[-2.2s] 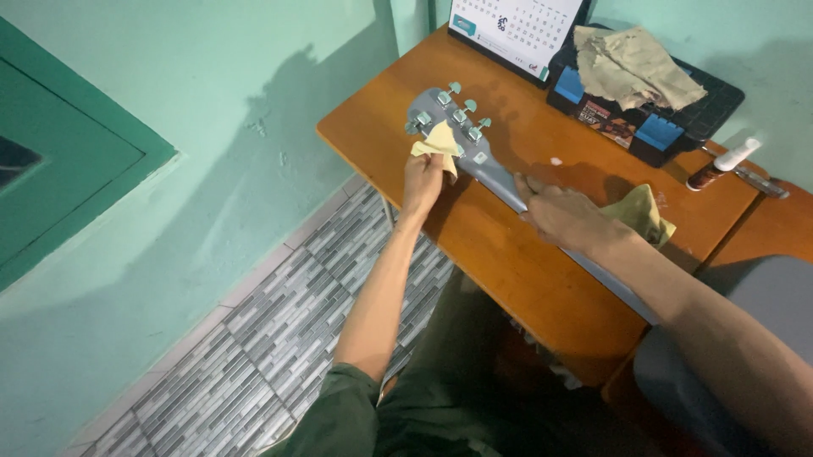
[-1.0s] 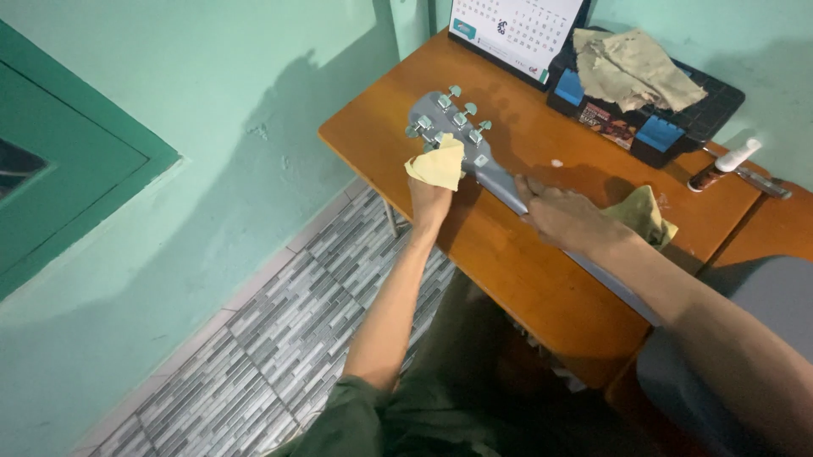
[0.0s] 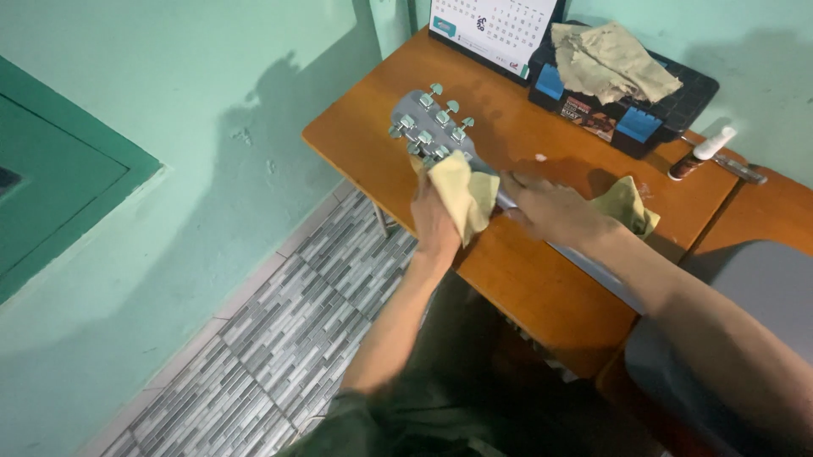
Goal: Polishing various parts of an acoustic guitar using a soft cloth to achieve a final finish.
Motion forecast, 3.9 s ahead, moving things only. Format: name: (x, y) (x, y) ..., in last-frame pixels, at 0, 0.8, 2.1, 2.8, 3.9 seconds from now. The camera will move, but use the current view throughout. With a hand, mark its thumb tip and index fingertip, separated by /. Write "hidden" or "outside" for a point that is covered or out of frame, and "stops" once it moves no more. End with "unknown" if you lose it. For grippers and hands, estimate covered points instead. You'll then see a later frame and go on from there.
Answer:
grey acoustic guitar: (699, 333) (709, 333) (700, 319) (701, 317) (681, 312)
pale yellow polishing cloth: (464, 193) (481, 180) (578, 243) (594, 254) (473, 166)
left hand: (465, 188)/(455, 172) (452, 173)/(457, 157) (377, 139)/(397, 106) (377, 139)/(396, 109) (370, 139)/(390, 105)
right hand: (504, 212)/(501, 174) (512, 160)/(506, 145) (533, 241)/(599, 248) (535, 275)/(603, 242) (468, 185)/(487, 162)

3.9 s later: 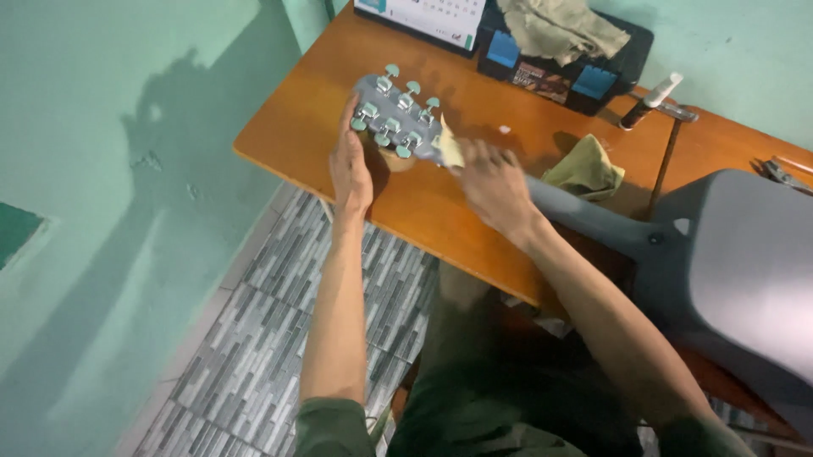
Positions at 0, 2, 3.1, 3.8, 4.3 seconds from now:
grey acoustic guitar: (701, 254) (703, 253) (645, 245) (657, 242) (680, 252)
pale yellow polishing cloth: (451, 147) outside outside outside hidden
left hand: (345, 136)/(355, 94) (562, 194)/(568, 167) (570, 246)/(573, 214) (565, 223)/(580, 203) (579, 228)/(599, 205)
right hand: (450, 169)/(465, 141) outside (791, 243)/(812, 233) outside (769, 254)/(777, 233)

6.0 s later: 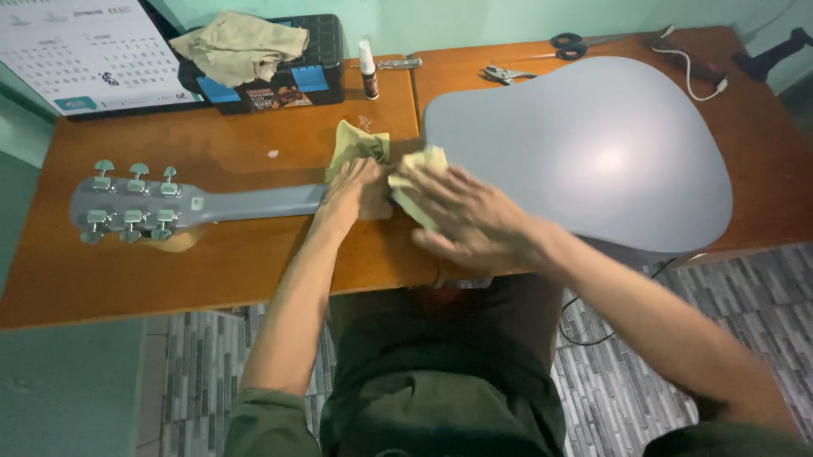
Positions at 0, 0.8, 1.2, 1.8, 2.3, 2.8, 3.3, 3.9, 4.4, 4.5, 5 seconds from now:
grey acoustic guitar: (451, 171) (476, 170) (449, 173) (438, 174) (438, 177) (436, 174) stops
pale yellow polishing cloth: (419, 182) (475, 99) (610, 95) (626, 173) (680, 112) (671, 86) (681, 126) (637, 182) (449, 170) (517, 183) (456, 176)
left hand: (385, 206)/(380, 179) (384, 189)/(392, 170) (363, 204)/(369, 178) (358, 208)/(361, 170) (385, 205)/(366, 166) (377, 196)/(364, 173) (365, 205)/(365, 175) (360, 194)/(363, 170) (381, 212)/(375, 176) (365, 206)/(367, 177) (363, 207)/(368, 177)
right hand: (416, 237)/(406, 182) (491, 145)/(462, 122) (576, 147)/(569, 116) (588, 207)/(610, 167) (641, 123)/(660, 104) (619, 90)/(665, 65) (628, 152)/(654, 114) (600, 214)/(612, 163) (442, 223)/(442, 172) (502, 243)/(505, 194) (449, 238)/(448, 177)

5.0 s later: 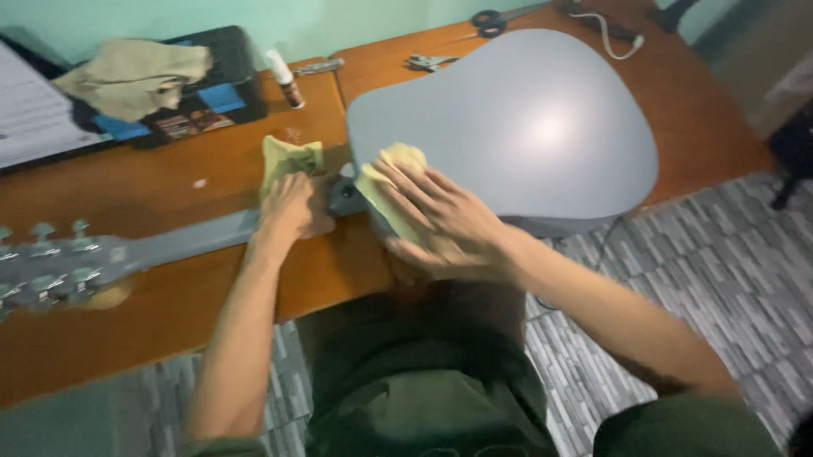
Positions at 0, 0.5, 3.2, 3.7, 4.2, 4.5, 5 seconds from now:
grey acoustic guitar: (387, 171) (385, 177) (393, 165) (390, 165) (383, 159) (375, 170) (371, 164)
pale yellow polishing cloth: (391, 178) (480, 84) hidden hidden hidden (497, 193) (449, 125)
left hand: (311, 220)/(312, 189) (335, 216)/(321, 196) (330, 160)/(334, 158) (343, 169)/(336, 155) (338, 179)/(333, 154) (260, 222)/(214, 190) (140, 259)/(112, 226)
right hand: (395, 241)/(384, 180) (448, 128)/(466, 77) unknown

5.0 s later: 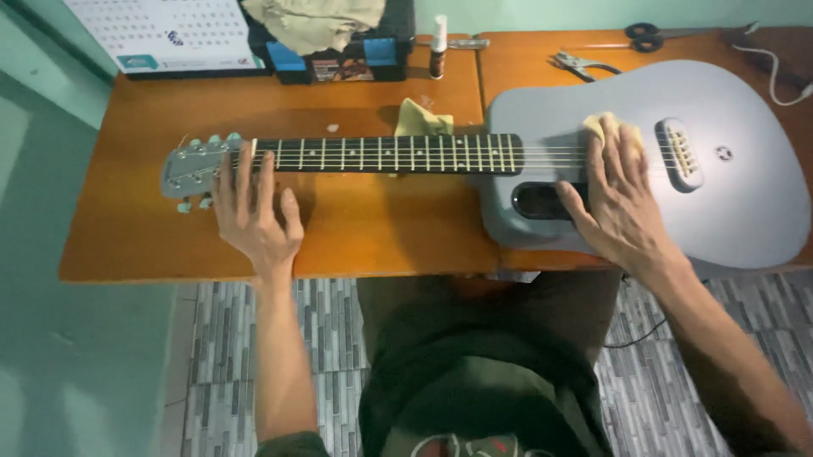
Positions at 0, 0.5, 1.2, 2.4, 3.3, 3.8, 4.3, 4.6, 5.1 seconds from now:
pale yellow polishing cloth: (612, 135) (566, 135) (286, 150) (502, 158) (536, 154) (646, 156) (576, 154) (601, 156) (645, 152)
left hand: (285, 192)/(268, 155) (267, 194)/(247, 156) (264, 211)/(234, 153) (259, 200)/(235, 154) (273, 203)/(241, 155) (287, 203)/(246, 155) (280, 198)/(244, 155) (279, 197)/(241, 156) (273, 196)/(238, 157)
right hand: (567, 186)/(591, 131) (556, 201)/(554, 139) (309, 219)/(282, 148) (498, 123)/(487, 124) (540, 155)/(519, 136) (652, 156)/(625, 127) (581, 126)/(559, 130) (592, 133)/(575, 126) (652, 151)/(624, 130)

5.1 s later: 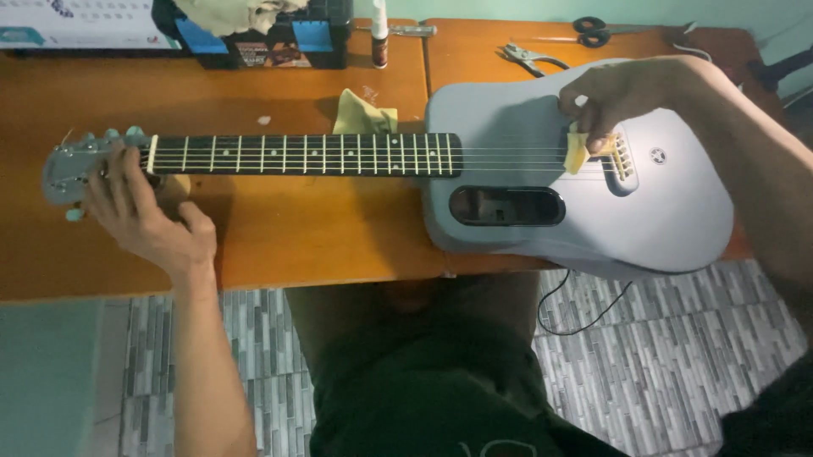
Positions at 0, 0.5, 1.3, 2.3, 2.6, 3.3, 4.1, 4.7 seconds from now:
pale yellow polishing cloth: (587, 149) (536, 151) (587, 150) (479, 110) (584, 168) (596, 171) (528, 162) (607, 168)
right hand: (594, 148)/(568, 125) (546, 145)/(531, 124) (591, 146)/(573, 134) (510, 117)/(506, 105) (586, 202)/(583, 191) (599, 171)/(603, 171) (521, 179)/(512, 152) (614, 183)/(602, 150)

